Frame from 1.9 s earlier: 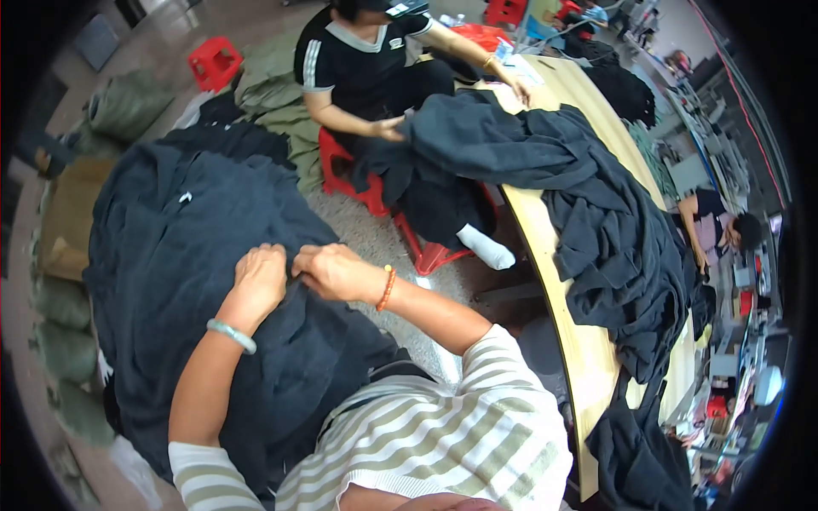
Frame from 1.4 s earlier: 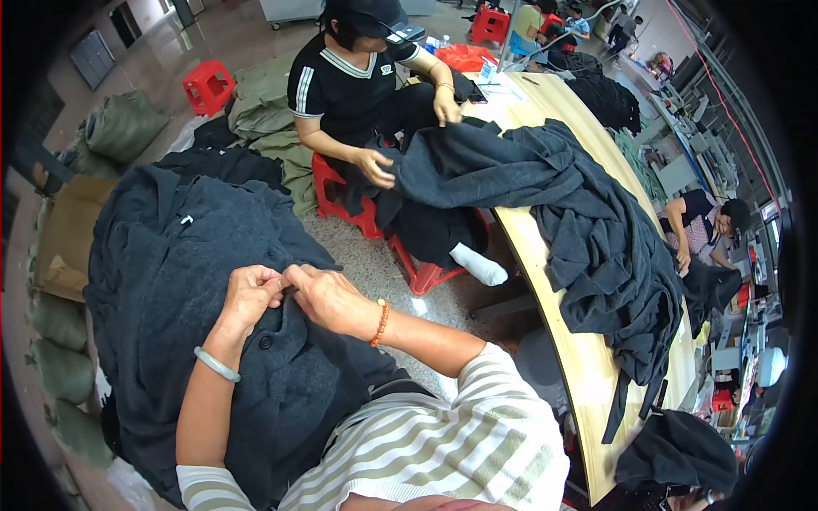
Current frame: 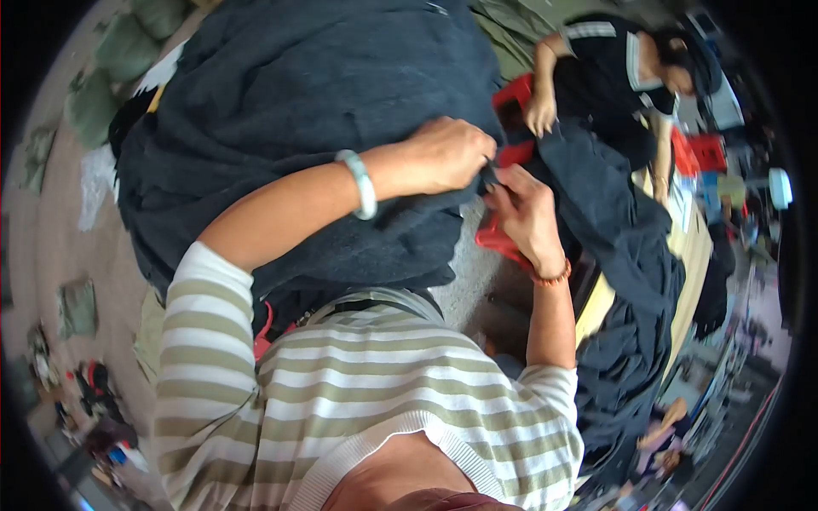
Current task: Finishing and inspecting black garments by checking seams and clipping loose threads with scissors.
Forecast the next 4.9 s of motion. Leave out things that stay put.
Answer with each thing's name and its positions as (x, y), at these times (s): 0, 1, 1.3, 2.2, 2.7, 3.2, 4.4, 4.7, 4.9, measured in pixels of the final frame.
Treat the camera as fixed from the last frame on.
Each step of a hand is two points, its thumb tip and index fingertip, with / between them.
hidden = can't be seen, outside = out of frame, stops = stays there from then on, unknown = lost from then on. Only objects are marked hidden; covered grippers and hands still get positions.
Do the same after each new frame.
dark gray buttoned cardigan: (339, 134) (93, 331) hidden hidden hidden hidden hidden hidden hidden
dark gray buttoned cardigan: hidden (247, 100) (247, 100) (344, 55) (231, 108) (185, 185) (227, 35) (276, 27) (291, 30)
left hand: (486, 164)/(483, 162) (85, 383)/(74, 395) (126, 254)/(116, 250) outside (158, 284)/(142, 231) (109, 290)/(93, 266) (245, 125)/(177, 56) (243, 28)/(233, 14) (251, 54)/(237, 21)
right hand: (501, 190)/(495, 182) (395, 92)/(393, 65) (364, 95)/(362, 50) (372, 204)/(364, 179) (378, 104)/(369, 52) (252, 140)/(232, 102) unknown

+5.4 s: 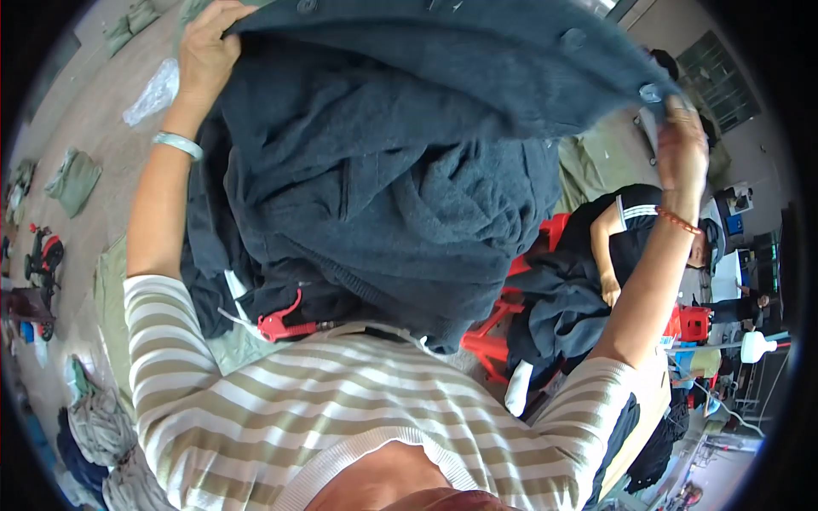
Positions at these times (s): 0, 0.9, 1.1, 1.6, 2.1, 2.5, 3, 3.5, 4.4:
dark gray buttoned cardigan: (422, 83) (398, 148) stops
red air blow gun: (281, 324) (276, 317) (271, 322) (281, 350) (275, 342) (288, 346) (450, 337) (570, 252) (526, 170)
left hand: (225, 34)/(247, 11) (291, 163)/(296, 126) (284, 168)/(291, 136) (291, 160)/(298, 132) (344, 179)/(361, 157) (470, 176)/(499, 155) (483, 157)/(493, 137) (489, 155)/(496, 127) (414, 144)/(397, 91)
right hand: (676, 101)/(670, 90) (329, 327)/(331, 315) (314, 332)/(315, 326) (307, 344)/(308, 337) (297, 340)/(302, 345) (313, 360)/(317, 336) (449, 357)/(462, 343) (557, 262)/(562, 249) (515, 199)/(517, 171)

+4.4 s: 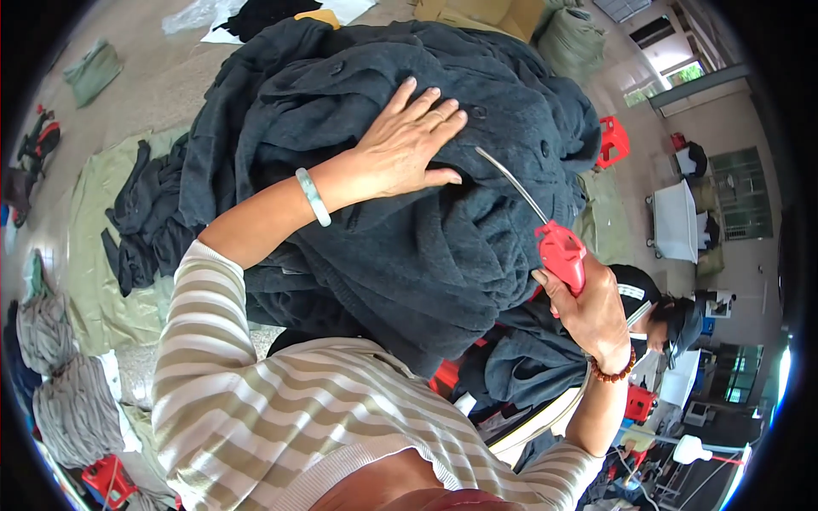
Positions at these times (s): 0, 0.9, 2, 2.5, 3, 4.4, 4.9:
dark gray buttoned cardigan: (415, 147) (401, 136) (446, 114) (575, 132) (524, 182) (370, 233) (382, 193)
red air blow gun: (562, 255) (411, 175) (251, 300) stops
left hand: (456, 175)/(462, 113) (350, 76)/(356, 61) (419, 34)/(437, 2) (660, 39)/(662, 73) unknown
right hand: (540, 277)/(550, 248) (404, 202)/(422, 180) (582, 31)/(598, 29) unknown

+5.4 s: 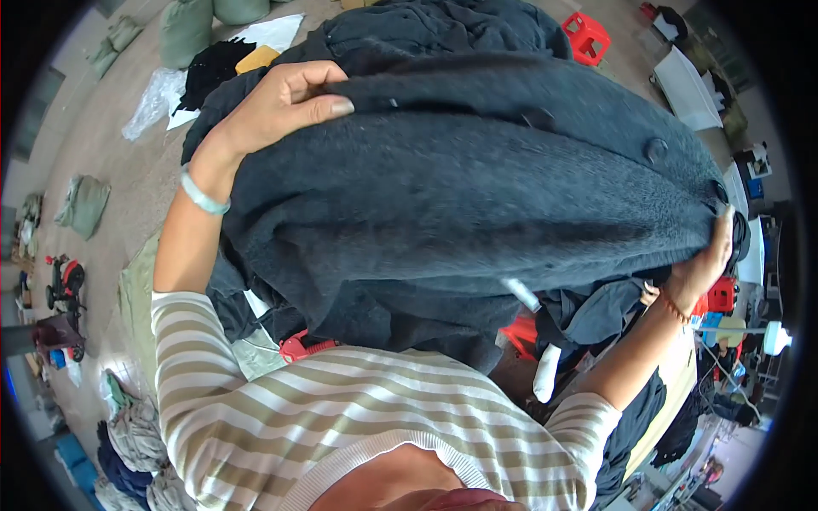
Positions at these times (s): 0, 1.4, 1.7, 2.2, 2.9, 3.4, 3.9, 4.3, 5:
dark gray buttoned cardigan: (435, 185) (423, 213) (447, 202) (491, 189) (476, 176) (491, 168) (493, 172) (457, 200) (484, 190)
left hand: (348, 109)/(349, 105) (429, 146)/(440, 123) (440, 117)/(448, 101) (422, 130)/(425, 127) (413, 164)/(426, 145) (403, 155)/(411, 145) (395, 154)/(410, 152) (407, 162)/(419, 156) (492, 156)/(502, 144)
right hand: (724, 215)/(719, 195) (448, 210)/(447, 194) (442, 194)/(443, 178) (447, 179)/(457, 172) (442, 184)/(447, 170) (430, 190)/(441, 169) (424, 192)/(422, 176) (437, 211)/(442, 196) (501, 213)/(502, 201)

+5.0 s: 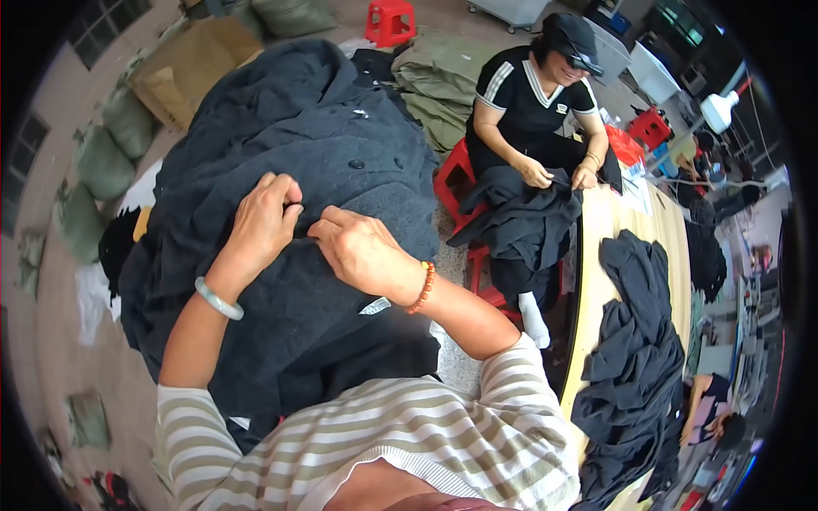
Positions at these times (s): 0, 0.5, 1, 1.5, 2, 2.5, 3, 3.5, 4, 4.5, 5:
dark gray buttoned cardigan: (300, 236) (300, 235) (293, 258) (308, 259) (327, 235) (314, 235) (269, 234) (267, 265) (312, 240) (301, 244) (293, 257)
left hand: (294, 204)/(294, 189) (297, 221)/(298, 217) (289, 233)/(297, 225) (328, 195)/(330, 190) (357, 193)/(351, 184) (368, 190)/(365, 191) (370, 209)/(377, 198) (368, 216)/(375, 212) (417, 198)/(414, 191) (417, 203)/(419, 203) (433, 218)/(425, 213)
right hand: (322, 244)/(315, 235) (311, 242)/(309, 215) (323, 244)/(313, 232) (394, 223)/(388, 212) (382, 218)/(377, 205) (377, 213)/(378, 189) (386, 209)/(384, 190) (390, 225)/(388, 218) (429, 242)/(433, 233) (433, 225)/(431, 217) (436, 226)/(436, 211)

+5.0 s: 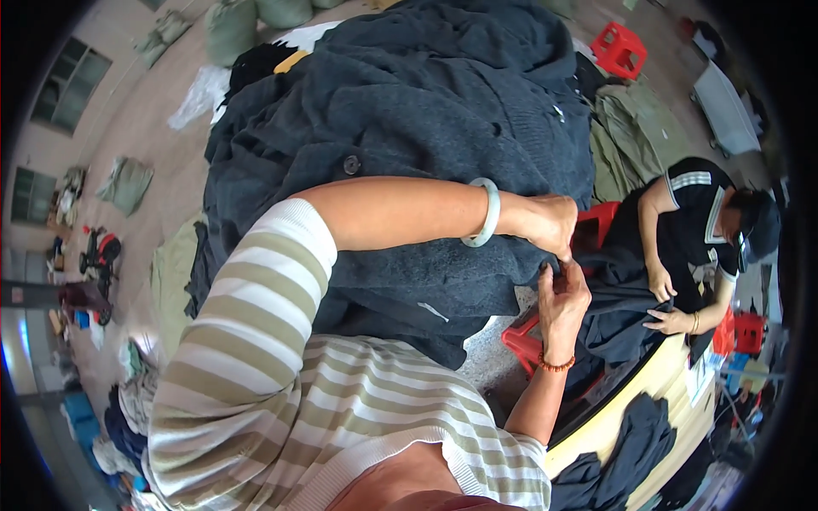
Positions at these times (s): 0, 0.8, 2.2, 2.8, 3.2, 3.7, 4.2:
red air blow gun: (275, 328) (275, 328) (275, 328) (279, 323) (265, 312) (288, 291) (577, 278)
left hand: (553, 262)/(549, 251) (536, 265)/(548, 258) (164, 243)/(161, 230) (267, 223)/(282, 196) (261, 240)/(278, 207) (298, 310)/(341, 271) (498, 182)/(524, 160)
right hand: (548, 270)/(559, 257) (548, 290)/(549, 286) (343, 333)/(344, 328) (337, 324)/(343, 320) (329, 335)/(350, 338) (365, 342)/(371, 319) (534, 291)/(533, 286)

